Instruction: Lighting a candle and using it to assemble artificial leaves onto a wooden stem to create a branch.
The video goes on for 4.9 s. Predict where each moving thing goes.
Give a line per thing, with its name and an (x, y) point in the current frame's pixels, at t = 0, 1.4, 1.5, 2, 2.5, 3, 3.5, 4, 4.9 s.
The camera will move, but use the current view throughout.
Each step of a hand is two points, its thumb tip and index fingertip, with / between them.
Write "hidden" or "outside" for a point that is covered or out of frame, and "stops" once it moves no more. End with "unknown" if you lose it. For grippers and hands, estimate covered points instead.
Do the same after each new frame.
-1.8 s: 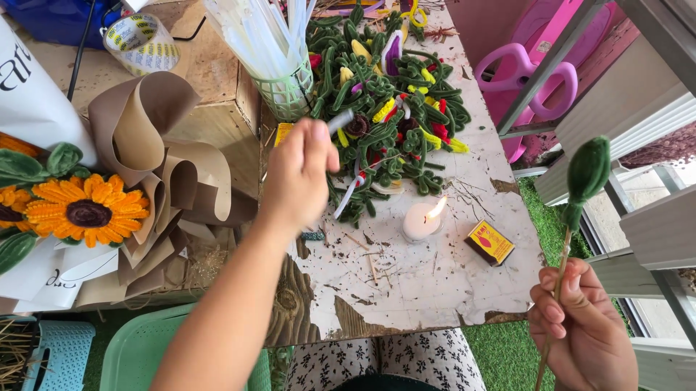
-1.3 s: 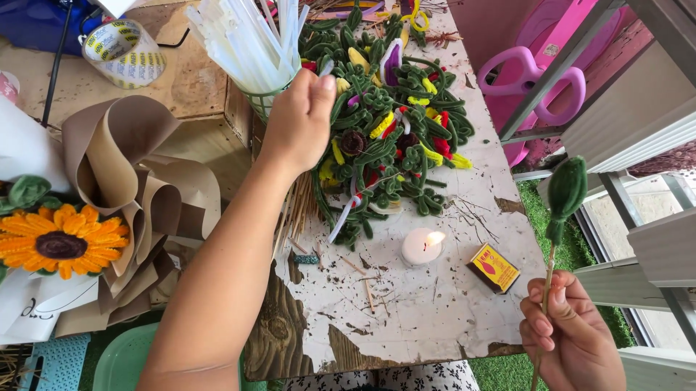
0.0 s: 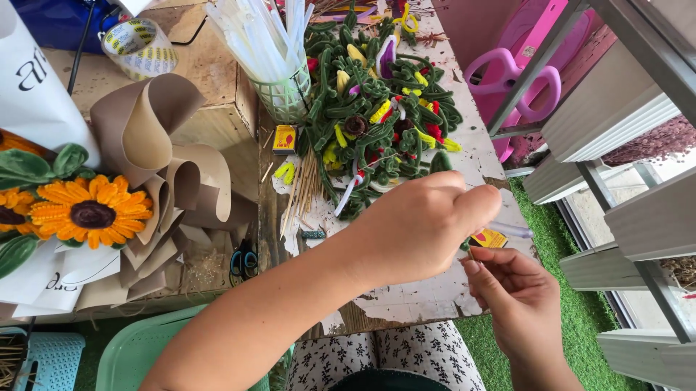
wooden stem with green leaf tip: (465, 248) (505, 230) (505, 229) (493, 230) (491, 232) (489, 233) (490, 232) (474, 233) (458, 243)
short translucent glue stick: (507, 229) (401, 171) (408, 197) (412, 200) (413, 201) (413, 202) (414, 201) (469, 242) (458, 264)
green pipe-cleaner leaf: (468, 241) (516, 208) (515, 207) (504, 210) (502, 212) (500, 213) (500, 211) (485, 210) (466, 223)
left hand: (453, 228)/(467, 221) (389, 173)/(389, 182) (398, 197)/(405, 190) (405, 201)/(415, 191) (405, 202)/(414, 194) (406, 203)/(416, 194) (411, 204)/(418, 196) (460, 248)/(465, 242) (444, 277)/(452, 265)
right hand: (470, 265)/(470, 256) (508, 252)/(518, 245) (507, 251)/(517, 242) (498, 253)/(507, 244) (495, 254)/(503, 246) (495, 254)/(503, 246) (494, 256)/(501, 246) (480, 264)/(485, 253) (468, 278)/(474, 266)

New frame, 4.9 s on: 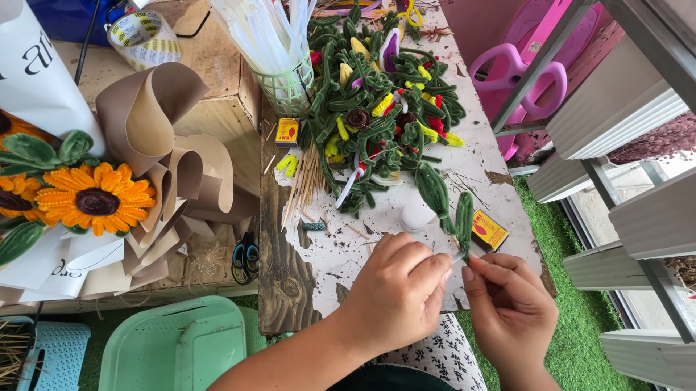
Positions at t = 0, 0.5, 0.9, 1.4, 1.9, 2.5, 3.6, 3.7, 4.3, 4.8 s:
wooden stem with green leaf tip: (456, 239) (468, 245) (560, 223) (549, 215) (509, 213) (468, 246) (441, 237) (441, 238) (510, 243) (498, 250)
short translucent glue stick: (455, 258) (419, 189) (393, 139) (391, 111) (398, 145) (461, 227) (368, 199) (368, 198) (323, 222) (363, 215)
green pipe-cleaner leaf: (464, 219) (474, 220) (577, 195) (565, 193) (524, 189) (480, 211) (448, 210) (447, 212) (526, 211) (516, 221)
green pipe-cleaner leaf: hidden hidden hidden hidden (417, 182) (456, 242) (419, 235) (418, 237) (492, 209) (480, 217)
left hand: (441, 271)/(449, 260) (421, 286)/(428, 283) (368, 160)/(394, 141) (369, 140)/(376, 123) (396, 168)/(391, 165) (439, 228)/(449, 226) (407, 225)/(364, 224) (405, 221)/(363, 223) (339, 229)/(324, 236) (386, 249)/(372, 220)
right hand: (465, 273)/(472, 262) (478, 274)/(485, 265) (554, 248)/(566, 248) (544, 241)/(556, 238) (509, 241)/(517, 235) (466, 263)/(480, 254) (448, 249)/(458, 260) (447, 250)/(457, 261) (506, 254)/(512, 249) (495, 266)/(499, 255)

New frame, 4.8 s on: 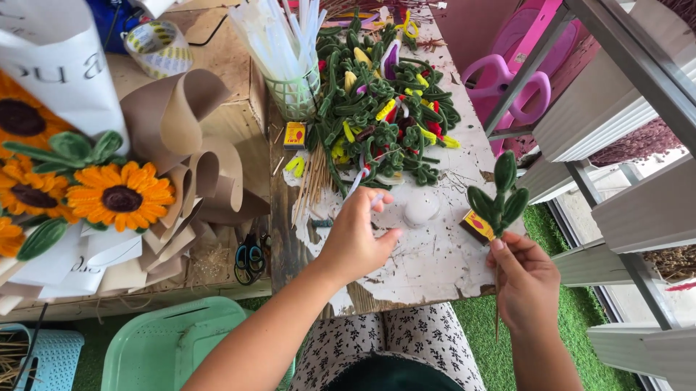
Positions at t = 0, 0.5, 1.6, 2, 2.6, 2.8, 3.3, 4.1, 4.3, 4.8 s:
wooden stem with green leaf tip: (498, 234) (494, 240) (502, 244) (503, 244) (503, 242) (503, 242) (528, 243) (532, 249) (531, 248) (526, 238)
short translucent glue stick: (376, 201) (409, 181) (419, 194) (413, 195) (414, 190) (412, 179) (435, 171) (464, 145) (461, 146) (448, 134)
green pipe-cleaner leaf: (514, 206) (506, 211) (518, 215) (519, 215) (520, 213) (520, 213) (557, 217) (562, 225) (561, 223) (547, 209)
green pipe-cleaner leaf: (482, 204) (474, 213) (484, 218) (484, 216) (486, 215) (486, 215) (524, 213) (526, 219) (525, 218) (516, 208)
small white candle: (421, 209) (419, 208) (426, 209) (425, 208) (426, 198) (425, 192) (448, 186) (469, 160) (467, 159) (463, 156)
left hand: (398, 232)/(385, 206) (428, 227)/(413, 180) (422, 219)/(418, 184) (421, 221)/(414, 187) (422, 214)/(414, 181) (423, 207)/(414, 174) (448, 204)/(434, 168) (467, 181)/(461, 143) (463, 182)/(457, 143) (450, 141)/(450, 142)
right hand: (496, 248)/(499, 238) (495, 251)/(497, 241) (501, 256)/(507, 245) (500, 255)/(507, 244) (501, 252)/(507, 243) (501, 253)/(508, 243) (521, 254)/(533, 247) (526, 260)/(537, 252) (525, 260)/(537, 251) (524, 251)/(531, 241)

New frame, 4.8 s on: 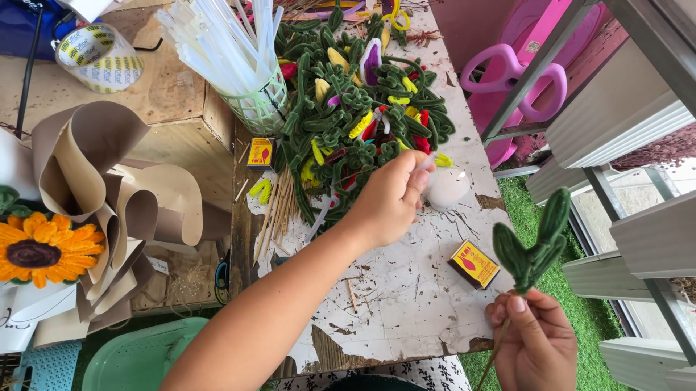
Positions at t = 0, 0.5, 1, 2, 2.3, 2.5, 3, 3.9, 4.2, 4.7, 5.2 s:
wooden stem with green leaf tip: (520, 291) (616, 184) (511, 143) (496, 146) (497, 146) (499, 146) (499, 145) (500, 145) (500, 145) (500, 147) (508, 179)
short translucent glue stick: (426, 163) (446, 157) (453, 166) (452, 165) (454, 166) (455, 166) (455, 166) (454, 166) (454, 165) (456, 165) (453, 159)
green pipe-cleaner leaf: (547, 257) (677, 113) (531, 94) (519, 96) (521, 96) (524, 96) (524, 95) (525, 94) (525, 95) (526, 97) (538, 117)
green pipe-cleaner leaf: (510, 252) (644, 127) (505, 86) (482, 91) (485, 91) (489, 90) (488, 89) (488, 90) (488, 89) (489, 90) (482, 117)
left hand: (427, 174)/(430, 171) (445, 154)/(446, 146) (457, 158)/(456, 154) (458, 161)/(459, 158) (458, 161)/(459, 157) (458, 162)/(460, 158) (458, 161)/(459, 157) (459, 162)/(460, 158) (460, 161)/(460, 158) (461, 160)/(461, 156) (446, 176)/(445, 153)
right hand: (517, 307)/(526, 296) (605, 192)/(615, 186) (510, 138)/(517, 135) (495, 138)/(505, 137) (497, 136)/(507, 135) (499, 137)/(509, 135) (498, 136)/(509, 134) (498, 136)/(510, 134) (498, 136)/(509, 135) (500, 137)/(511, 135) (508, 193)/(510, 171)

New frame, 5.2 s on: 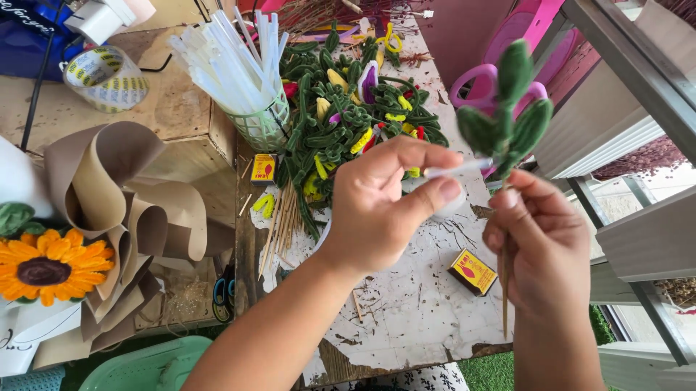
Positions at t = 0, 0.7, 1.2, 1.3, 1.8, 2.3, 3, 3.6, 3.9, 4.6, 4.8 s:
wooden stem with green leaf tip: (505, 187) (378, 259) (376, 254) (376, 253) (374, 254) (378, 251) (439, 236) (520, 236) (518, 237) (528, 228) (517, 230)
short translucent glue stick: (459, 168) (349, 293) (351, 289) (354, 287) (368, 295) (355, 280) (284, 240) (379, 181) (345, 81) (372, 65) (396, 71)
green pipe-cleaner leaf: (529, 130) (366, 209) (370, 208) (371, 207) (371, 208) (375, 204) (449, 183) (553, 175) (549, 178) (560, 174) (548, 175)
green pipe-cleaner leaf: (478, 131) (354, 217) (339, 223) (340, 223) (345, 220) (339, 218) (407, 189) (493, 179) (488, 181) (504, 175) (493, 177)
left hand: (453, 184)/(451, 163) (350, 304)/(351, 295) (354, 292)/(357, 283) (357, 287)/(360, 280) (367, 290)/(373, 286) (361, 285)/(359, 276) (291, 257)/(274, 253) (358, 202)/(380, 184) (355, 111)/(343, 109) (393, 103)/(406, 98) (367, 107)/(380, 97)
right hand: (505, 199)/(506, 179) (402, 302)/(391, 273) (400, 296)/(394, 285) (400, 296)/(395, 285) (396, 298)/(393, 286) (402, 297)/(398, 287) (453, 287)/(450, 276) (523, 293)/(527, 280) (527, 291)/(527, 280) (532, 281)/(533, 271) (524, 283)/(525, 272)

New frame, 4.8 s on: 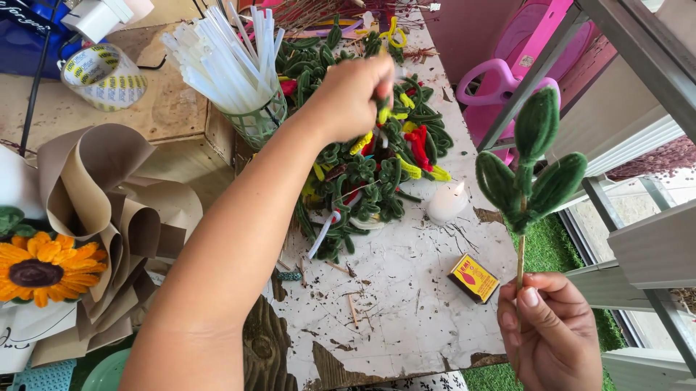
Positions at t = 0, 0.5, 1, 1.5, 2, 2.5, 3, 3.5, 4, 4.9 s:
wooden stem with green leaf tip: (521, 241) (554, 238) (573, 242) (559, 252) (463, 256) (413, 289) (415, 290) (397, 302) (472, 289) (534, 254)
short translucent glue stick: (396, 72) (465, 51) (461, 114) (375, 33) (263, 84) (370, 221) (394, 251) (408, 209) (358, 158) (444, 181)
green pipe-cleaner leaf: (556, 184) (598, 187) (621, 191) (607, 196) (480, 204) (416, 211) (404, 215) (431, 222) (459, 229) (527, 190)
green pipe-cleaner leaf: (497, 184) (537, 181) (557, 184) (541, 191) (434, 208) (413, 234) (392, 260) (371, 286) (426, 249) (515, 207)
green pipe-cleaner leaf: hidden hidden hidden (368, 87) (341, 143) (390, 274) (405, 275) (392, 281) (480, 258) (547, 222)
left hand: (366, 109)/(378, 100) (419, 88)/(445, 77) (418, 124)/(442, 125) (366, 98)/(360, 71) (321, 136)/(284, 120) (378, 263)/(358, 248) (380, 283)/(379, 269) (385, 248)/(393, 229) (377, 181)/(370, 182) (432, 182)/(438, 176)
right hand: (527, 297)/(529, 286) (552, 295)/(555, 284) (570, 298)/(574, 286) (558, 310)/(561, 298) (473, 313)/(468, 283) (420, 312)/(414, 290) (415, 296)/(419, 296) (403, 309)/(409, 308) (475, 302)/(483, 297) (532, 263)/(534, 261)

